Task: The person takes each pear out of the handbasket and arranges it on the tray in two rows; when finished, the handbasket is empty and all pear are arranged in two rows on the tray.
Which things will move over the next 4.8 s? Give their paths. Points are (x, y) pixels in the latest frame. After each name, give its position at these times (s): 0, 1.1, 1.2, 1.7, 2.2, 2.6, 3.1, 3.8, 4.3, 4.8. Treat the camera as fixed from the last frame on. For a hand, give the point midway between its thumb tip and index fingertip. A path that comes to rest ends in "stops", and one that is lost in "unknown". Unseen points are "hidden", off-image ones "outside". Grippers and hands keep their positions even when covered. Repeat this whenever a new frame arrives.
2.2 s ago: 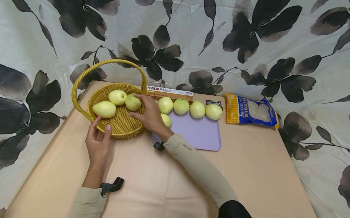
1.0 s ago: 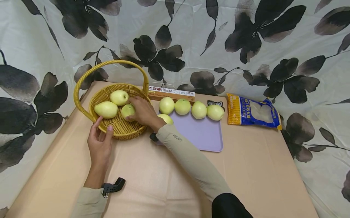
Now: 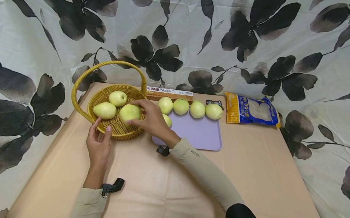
round green pear: (130, 113) (174, 112) (177, 112) (181, 120) stops
right hand: (126, 112) (173, 110) (176, 111) (179, 118) (178, 117) (179, 115) (157, 109) (118, 112) (105, 110) (101, 111)

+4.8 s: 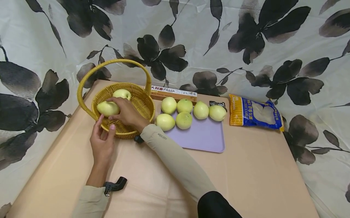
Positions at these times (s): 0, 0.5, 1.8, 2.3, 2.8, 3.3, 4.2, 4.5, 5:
large pale yellow-green pear: (108, 108) (107, 112) (126, 109) (149, 110) (176, 112) (201, 117) (201, 126) stops
right hand: (105, 110) (104, 113) (123, 108) (148, 110) (176, 112) (202, 115) (201, 122) (197, 116) (167, 113)

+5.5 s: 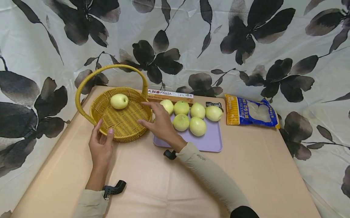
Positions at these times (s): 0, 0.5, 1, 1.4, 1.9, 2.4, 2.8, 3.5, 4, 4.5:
pale yellow-green pear: (119, 101) (119, 101) (119, 101) (119, 102) (119, 102) (118, 110) (115, 108) (140, 110) (172, 114) (206, 120)
right hand: (137, 112) (123, 108) (116, 102) (116, 102) (115, 103) (113, 110) (110, 108) (135, 110) (168, 113) (204, 119)

